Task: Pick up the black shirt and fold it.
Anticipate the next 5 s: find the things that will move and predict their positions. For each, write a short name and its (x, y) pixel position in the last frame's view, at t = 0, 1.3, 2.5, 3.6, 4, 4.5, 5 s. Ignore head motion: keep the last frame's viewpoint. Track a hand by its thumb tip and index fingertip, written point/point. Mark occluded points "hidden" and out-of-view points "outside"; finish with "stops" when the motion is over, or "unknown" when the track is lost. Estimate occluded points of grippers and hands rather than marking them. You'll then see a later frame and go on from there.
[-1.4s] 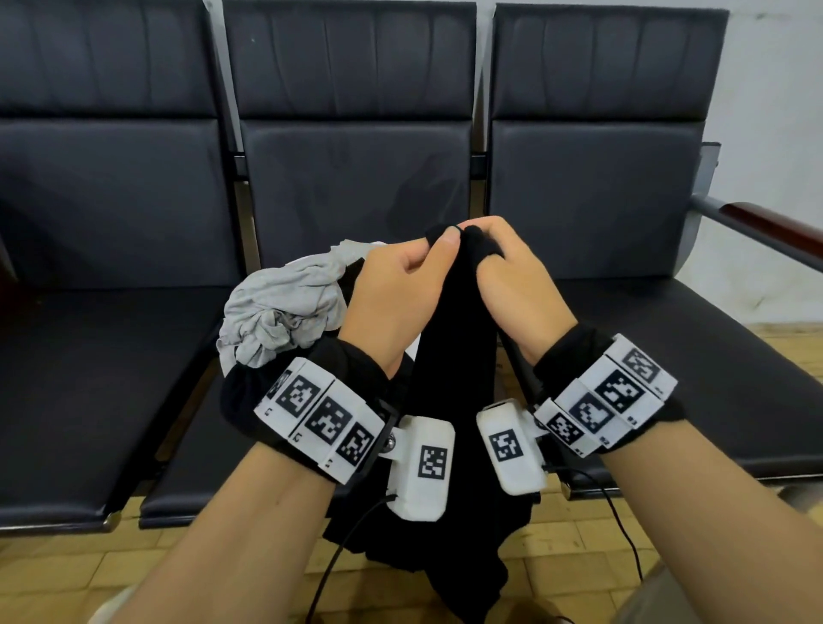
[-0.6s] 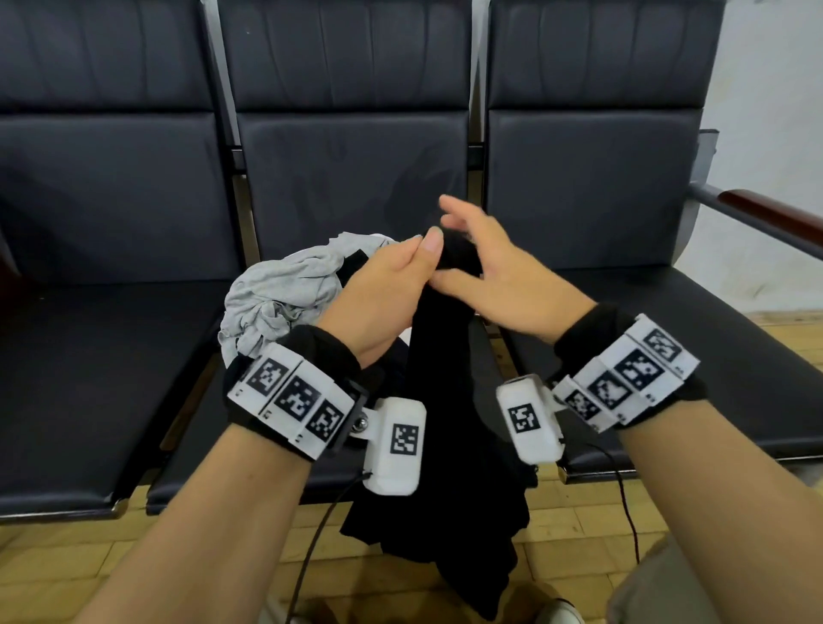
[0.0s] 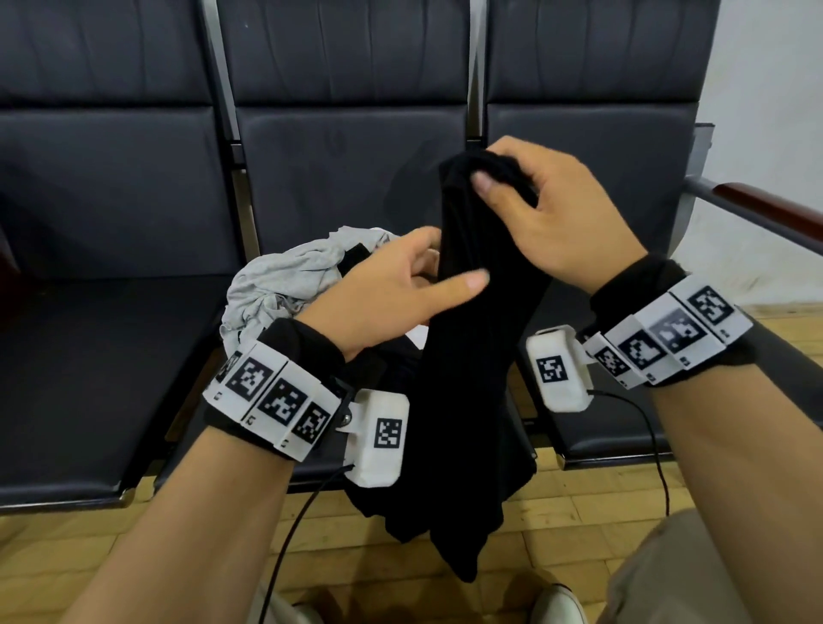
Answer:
black shirt: (465, 373) (581, 210) (575, 168) (545, 189) (489, 204) (455, 201) (418, 225)
left hand: (482, 274)/(474, 258) (510, 184)/(585, 120) (531, 194)/(499, 183) (440, 155)/(430, 179) (441, 105)/(502, 131) outside (340, 7)/(422, 22)
right hand: (477, 175)/(476, 188) outside outside outside outside (534, 228)/(538, 297) (573, 133)/(523, 177)

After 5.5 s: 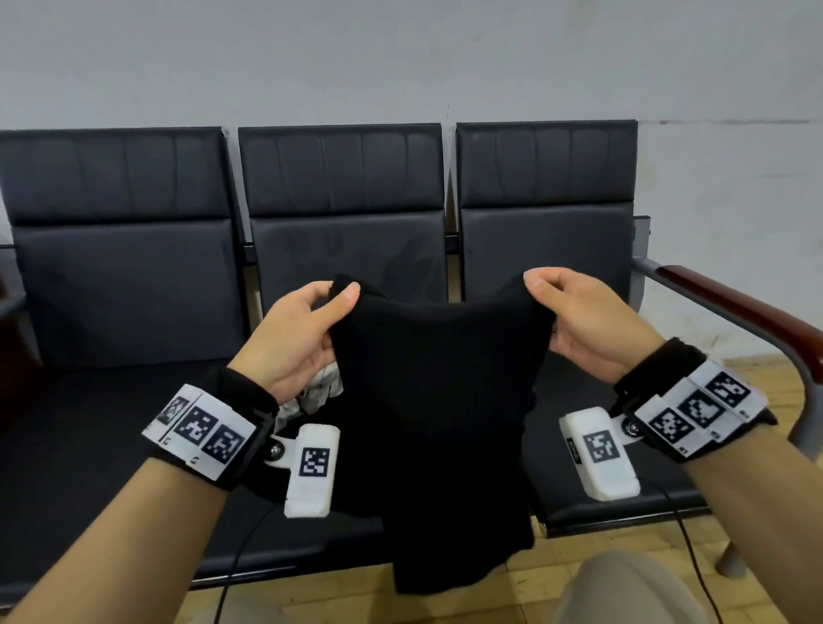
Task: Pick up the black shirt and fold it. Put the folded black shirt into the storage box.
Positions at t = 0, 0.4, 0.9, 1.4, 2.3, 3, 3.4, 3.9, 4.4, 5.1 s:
black shirt: (440, 412) (431, 380) (400, 255) (402, 433) (400, 454) (403, 452) (384, 433) (278, 451) outside outside
left hand: (354, 288)/(364, 288) (348, 276)/(355, 264) (311, 151)/(314, 158) (321, 400)/(326, 404) (351, 395)/(347, 397) (371, 419)/(365, 416) (327, 390)/(332, 387) (205, 442)/(225, 437) outside outside
right hand: (527, 273)/(511, 277) (501, 261)/(498, 251) (489, 140)/(498, 150) (464, 393)/(472, 394) (444, 400)/(447, 406) (424, 404)/(415, 403) (412, 388)/(402, 376) (263, 406)/(243, 397) (29, 609)/outside outside

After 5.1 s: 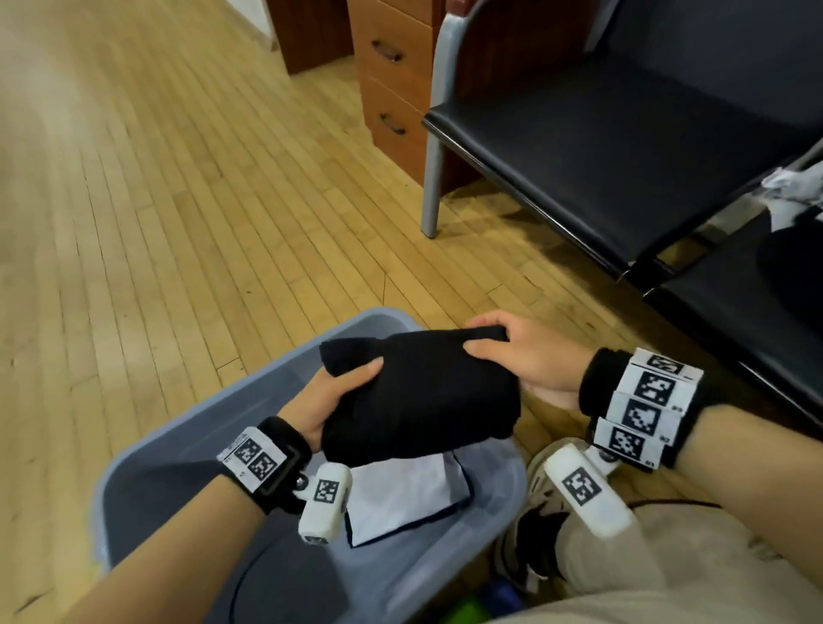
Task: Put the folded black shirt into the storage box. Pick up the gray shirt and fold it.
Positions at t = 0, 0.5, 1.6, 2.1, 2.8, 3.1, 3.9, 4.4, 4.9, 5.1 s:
black shirt: (424, 392) (398, 479) (411, 482) hidden hidden hidden hidden hidden hidden hidden
gray sleeveless shirt: (800, 193) (800, 193) (800, 193) (800, 193) outside outside outside outside outside outside
left hand: (378, 358)/(391, 356) (351, 480)/(347, 462) (416, 349)/(424, 355) outside outside outside outside outside outside outside
right hand: (465, 343)/(459, 329) (449, 480)/(449, 463) (516, 341)/(509, 349) outside outside outside outside outside outside outside

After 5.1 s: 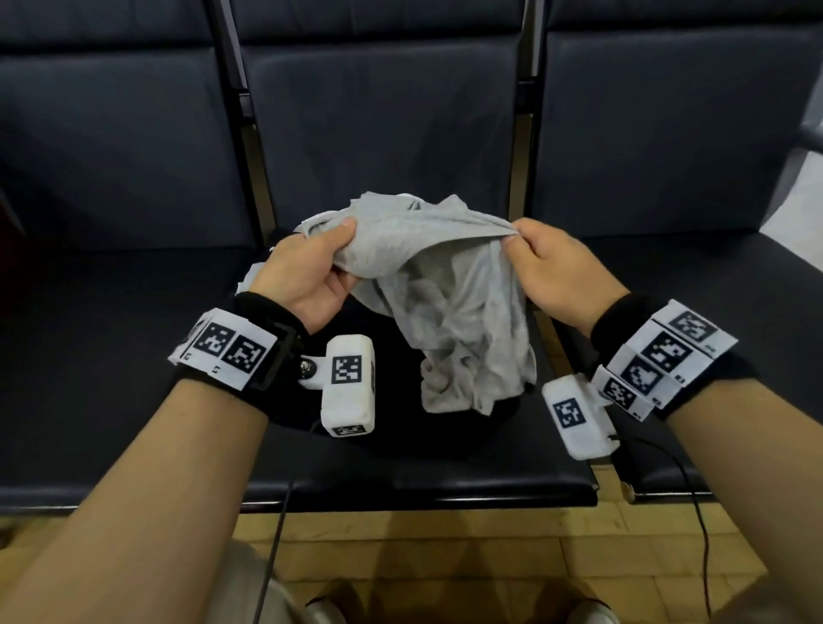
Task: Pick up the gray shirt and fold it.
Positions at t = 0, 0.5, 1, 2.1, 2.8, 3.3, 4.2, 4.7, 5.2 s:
gray sleeveless shirt: (444, 289) (460, 297) (481, 330) (453, 309) (437, 292) (444, 257) (492, 46) outside outside
left hand: (351, 222)/(363, 219) (309, 227)/(285, 200) (486, 249)/(465, 219) (401, 224)/(399, 215) (356, 216)/(340, 181) (330, 115)/(323, 103) unknown
right hand: (508, 231)/(505, 258) (522, 273)/(533, 269) (491, 290)/(493, 274) (494, 322)/(509, 329) (566, 274)/(567, 280) (664, 132)/(621, 142) unknown

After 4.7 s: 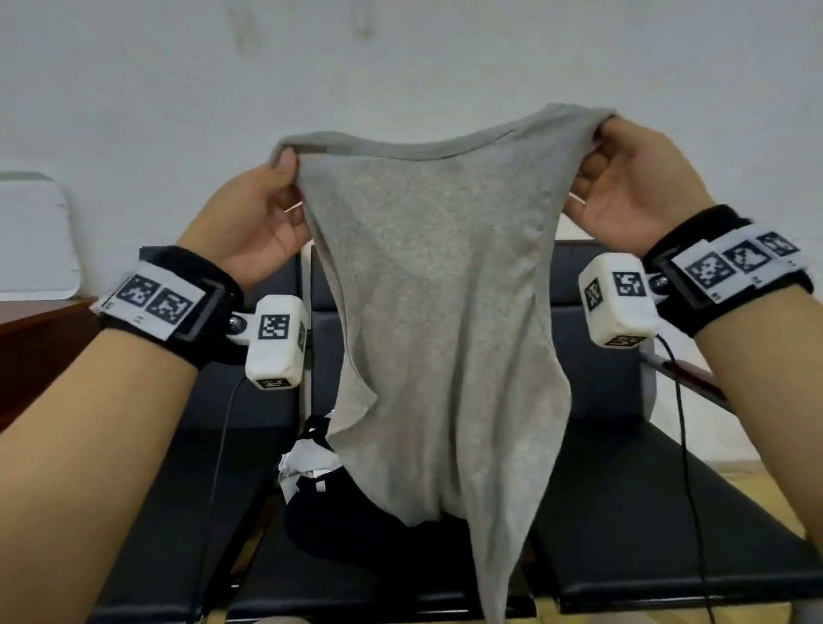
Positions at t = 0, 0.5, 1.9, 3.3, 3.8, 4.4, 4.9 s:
gray sleeveless shirt: (444, 335) (472, 331) (441, 448) (472, 462) (477, 459) (471, 465) (468, 473)
left hand: (294, 154)/(311, 156) (274, 37)/(306, 50) (429, 247)/(443, 265) (460, 459)/(443, 446) (456, 458)/(497, 431) (437, 493)/(446, 493) (428, 481)/(419, 488)
right hand: (588, 124)/(580, 131) (626, 3)/(596, 18) (446, 250)/(451, 240) (455, 268)/(476, 272) (465, 260)/(485, 265) (489, 267)/(509, 271) (491, 273)/(508, 279)

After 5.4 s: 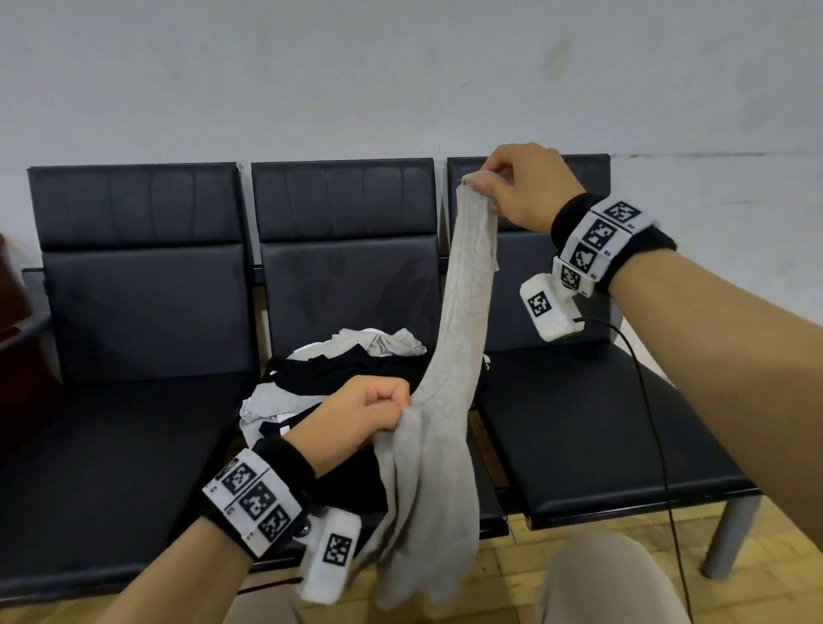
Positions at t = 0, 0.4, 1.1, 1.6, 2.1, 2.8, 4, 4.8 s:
gray sleeveless shirt: (440, 412) (427, 444) (394, 416) (425, 411) (419, 381) (402, 320) (419, 470) (411, 458)
left hand: (406, 425)/(394, 425) (369, 354)/(364, 353) (362, 327)/(334, 332) (382, 336)/(356, 335) (349, 309)/(360, 298) (339, 271)/(344, 275) (387, 413)/(365, 417) (380, 420)/(374, 423)
right hand: (470, 176)/(482, 187) (451, 361)/(445, 360) (464, 337)/(436, 353) (460, 320)/(445, 330) (451, 274)/(434, 272) (447, 270)/(454, 276) (454, 423)/(468, 437) (438, 424)/(443, 412)

